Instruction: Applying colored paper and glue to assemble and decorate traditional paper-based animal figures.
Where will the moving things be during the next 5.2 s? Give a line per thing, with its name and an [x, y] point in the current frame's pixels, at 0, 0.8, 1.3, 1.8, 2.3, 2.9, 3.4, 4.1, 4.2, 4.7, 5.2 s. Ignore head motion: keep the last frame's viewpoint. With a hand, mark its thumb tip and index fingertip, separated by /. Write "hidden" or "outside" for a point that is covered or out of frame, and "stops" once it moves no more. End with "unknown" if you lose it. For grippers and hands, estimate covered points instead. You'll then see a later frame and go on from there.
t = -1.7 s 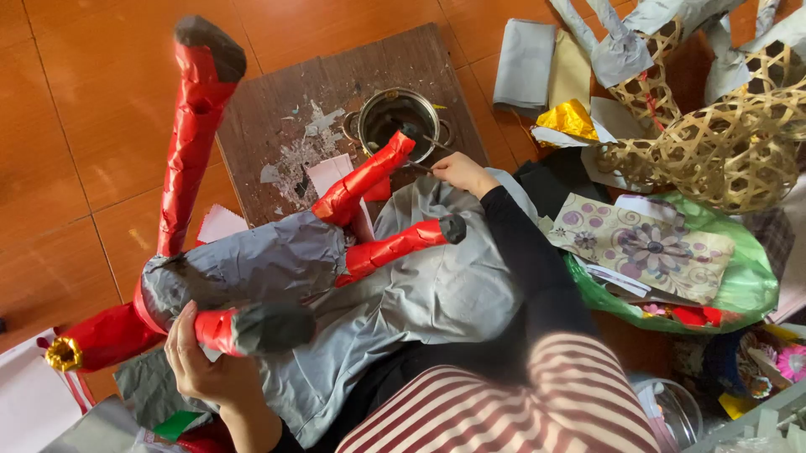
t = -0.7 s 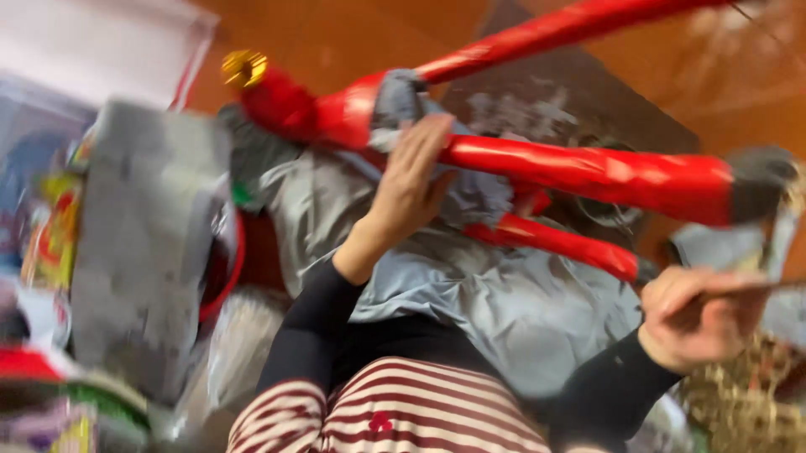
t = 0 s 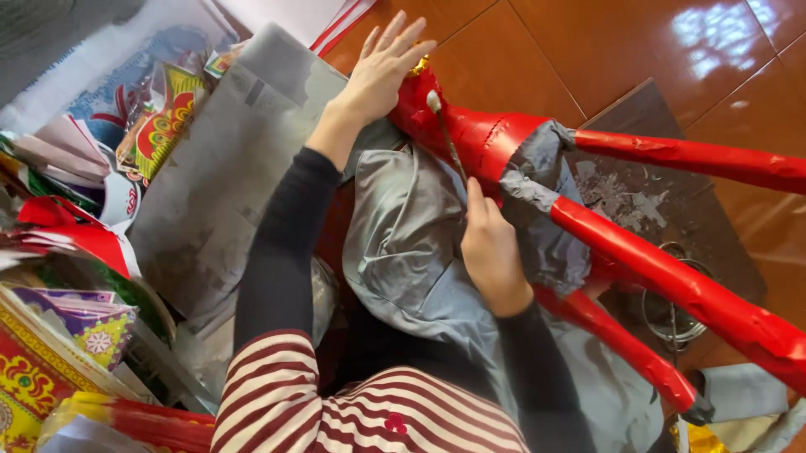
red paper horse figure: [552, 214] [563, 215] [561, 214] [557, 220] [555, 218] [552, 214] [546, 214] [548, 208] [547, 208] [546, 205] [546, 198]
wooden glue brush: [451, 148] [414, 157] [414, 169] [422, 182] [425, 182] [414, 190] [413, 195] [414, 194] [416, 194] [417, 191] [458, 211]
left hand: [391, 74]/[428, 38] [405, 99]/[440, 82] [412, 98]/[430, 80] [415, 120]/[429, 85] [422, 88]/[423, 65] [399, 76]/[418, 55] [402, 64]/[402, 63] [396, 67]/[396, 61] [396, 68]/[397, 62] [404, 68]/[423, 51] [481, 151]/[545, 136]
right hand: [474, 214]/[473, 180] [447, 193]/[443, 163] [449, 208]/[449, 181] [460, 227]/[461, 200] [464, 230]/[462, 200] [460, 245]/[453, 208] [463, 250]/[457, 212] [465, 251]/[459, 214] [467, 249]/[461, 213] [467, 247]/[462, 213] [499, 291]/[509, 257]

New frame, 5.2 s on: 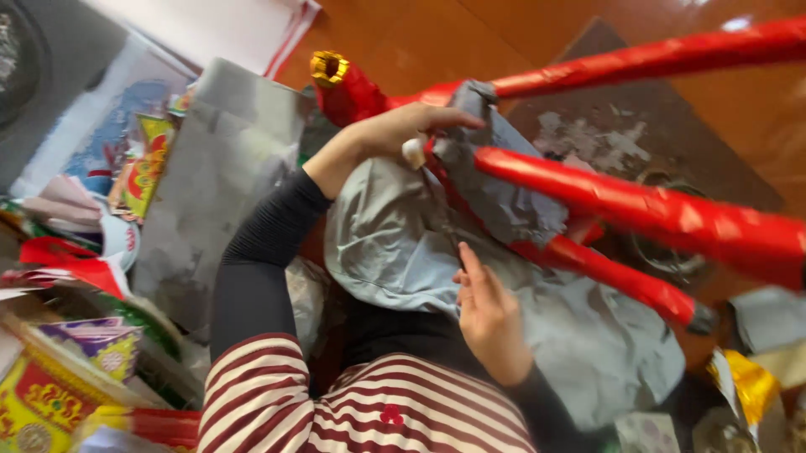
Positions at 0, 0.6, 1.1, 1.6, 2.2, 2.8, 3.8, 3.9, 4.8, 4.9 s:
red paper horse figure: [504, 176] [556, 189] [566, 210] [582, 137] [523, 45] outside stops
wooden glue brush: [440, 205] [727, 291] [681, 265] [687, 275] [695, 288] stops
serrated red paper strip with white back: hidden hidden hidden hidden [515, 109] [515, 109] [506, 103] [503, 106] [546, 105] [552, 117]
second serrated paper strip with white back: hidden hidden hidden hidden hidden [499, 110] [501, 107] [501, 111] [519, 100] [531, 103]
left hand: [426, 145]/[481, 117] [501, 171]/[532, 136] [492, 188]/[518, 155] [497, 115]/[515, 105] [433, 123]/[438, 127] [493, 159]/[499, 160] [479, 141]/[485, 141] [480, 140]/[485, 140] [487, 145]/[492, 144] [489, 147]/[493, 146]
right hand: [464, 280]/[464, 245] [749, 358]/[765, 345] [748, 329]/[672, 328] [715, 327]/[663, 288] [484, 109]/[496, 98] [491, 209]/[491, 192] [516, 111]/[530, 112] [515, 110]/[523, 114] [565, 122]/[567, 116] [566, 129]/[573, 113]

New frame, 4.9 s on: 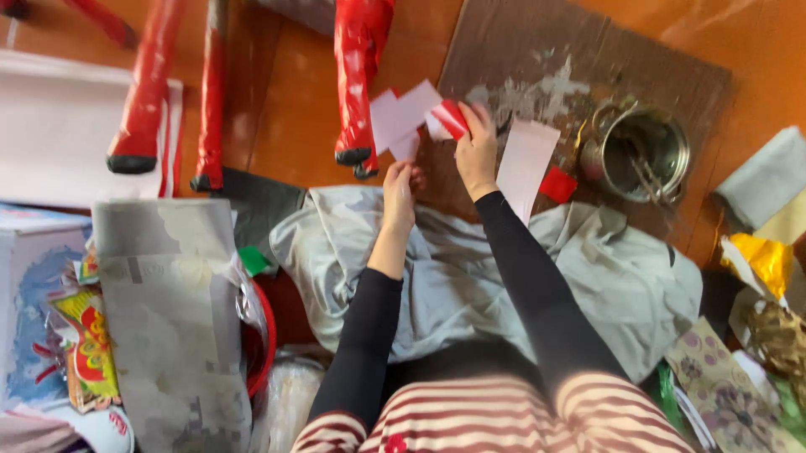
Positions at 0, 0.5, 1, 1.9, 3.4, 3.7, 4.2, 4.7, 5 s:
wooden glue brush: [645, 176] [645, 176] [645, 176] [645, 176] [663, 212] [598, 181] [558, 208] [478, 177] [486, 215]
serrated red paper strip with white back: [446, 121] [412, 184] [428, 182] [472, 185] [455, 177] [476, 168] [463, 179] stops
left hand: [406, 164]/[410, 161] [407, 162]/[410, 154] [426, 136]/[430, 132] [426, 164]/[455, 171] [442, 192]/[451, 180] [457, 188]/[466, 173] [451, 195]/[457, 184] [452, 198]/[459, 191] [451, 199]/[459, 199]
right hand: [465, 123]/[463, 104] [422, 207]/[415, 179] [432, 205]/[429, 185] [491, 174]/[476, 177] [647, 244]/[659, 227] [581, 230]/[583, 215] [571, 226]/[555, 218] [505, 217]/[495, 193] [514, 260]/[503, 235]

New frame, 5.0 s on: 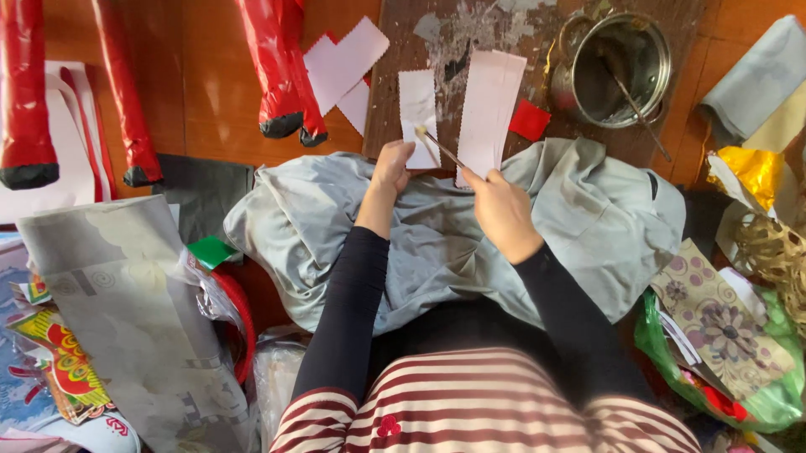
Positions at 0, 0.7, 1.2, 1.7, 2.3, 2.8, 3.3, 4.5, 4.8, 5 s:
red paper horse figure: [271, 31] [271, 31] [271, 31] [271, 31] [271, 31] [271, 31] [271, 31] outside outside outside
wooden glue brush: [446, 152] [464, 136] [445, 119] [456, 128] [556, 134] [602, 105] stops
serrated red paper strip with white back: [418, 118] [419, 118] [417, 117] [417, 117] [416, 116] [443, 124] [496, 168] [503, 274] [512, 288] [492, 181]
left hand: [414, 145]/[422, 144] [408, 141]/[420, 139] [407, 140]/[416, 138] [406, 142]/[417, 140] [408, 140]/[418, 137] [414, 142]/[428, 143] [348, 68]/[303, 24] [405, 97]/[337, 16] [423, 126]/[374, 64] [414, 121]/[369, 65]
right hand: [481, 193]/[465, 169] [496, 187]/[485, 161] [476, 154]/[466, 131] [492, 170]/[482, 153] [566, 191]/[556, 166] [465, 185]/[458, 178] [492, 178]/[498, 172] [507, 280]/[508, 272] [508, 253]/[514, 246] [517, 130]/[526, 126]

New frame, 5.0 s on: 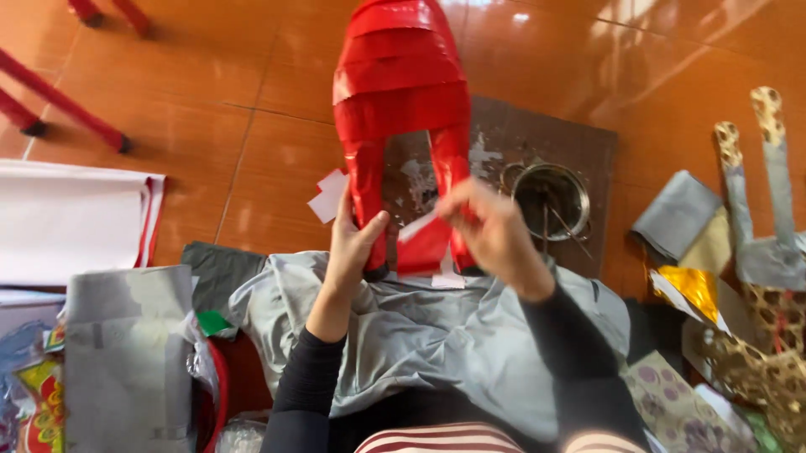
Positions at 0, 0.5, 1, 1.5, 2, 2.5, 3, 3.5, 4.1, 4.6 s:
red paper horse figure: [399, 63] [384, 65] [384, 65] [387, 65] [392, 64] [397, 65] [400, 62] [408, 78] stops
serrated red paper strip with white back: [423, 244] [392, 126] [393, 118] [395, 120] [398, 120] [402, 122] [414, 125] stops
left hand: [385, 214]/[358, 177] [381, 182]/[345, 135] [383, 115]/[379, 72] [387, 114]/[378, 68] [388, 115]/[380, 66] [392, 120]/[374, 64] [395, 139]/[329, 71] [401, 144]/[335, 74] [398, 143]/[332, 73] [401, 138]/[337, 68]
right hand: [443, 214]/[447, 211] [402, 71]/[420, 82] [401, 69]/[420, 75] [404, 68]/[426, 75] [416, 111]/[407, 69] [416, 117]/[416, 69] [462, 162]/[452, 159] [429, 176]/[435, 157] [498, 171]/[495, 166] [511, 204]/[506, 198]

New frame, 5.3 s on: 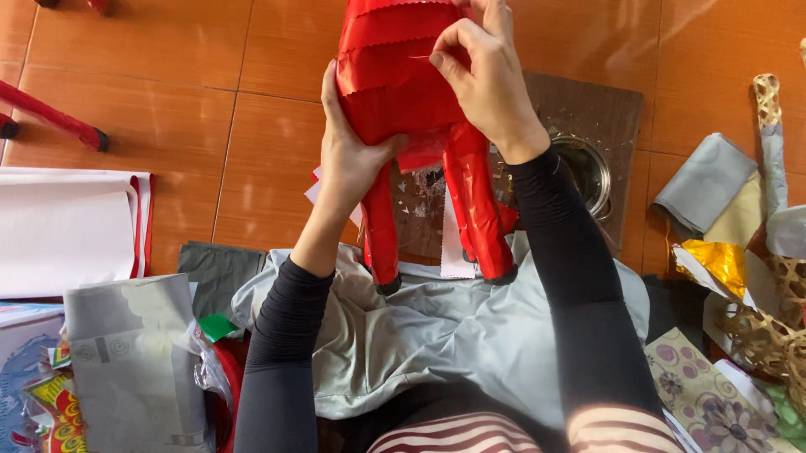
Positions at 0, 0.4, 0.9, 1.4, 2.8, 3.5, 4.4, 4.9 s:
red paper horse figure: [409, 57] [411, 54] [412, 57] [418, 54] [416, 44] [403, 47] [396, 43] [404, 45]
serrated red paper strip with white back: [424, 111] [420, 106] [420, 106] [421, 102] [413, 99] [405, 94] [405, 94] [413, 90]
left hand: [406, 138]/[327, 60] [406, 137]/[330, 60] [405, 136]/[328, 58] [409, 138]/[334, 65] [406, 133]/[332, 62] [394, 123]/[323, 65] [400, 133]/[335, 63] [398, 123]/[392, 124]
right hand: [431, 56]/[447, 53] [442, 44]/[462, 35] [484, 182]/[478, 148] [419, 147]/[410, 146] [404, 118]/[403, 109] [426, 122]/[433, 105] [467, 146]/[469, 138] [413, 124]/[407, 109]

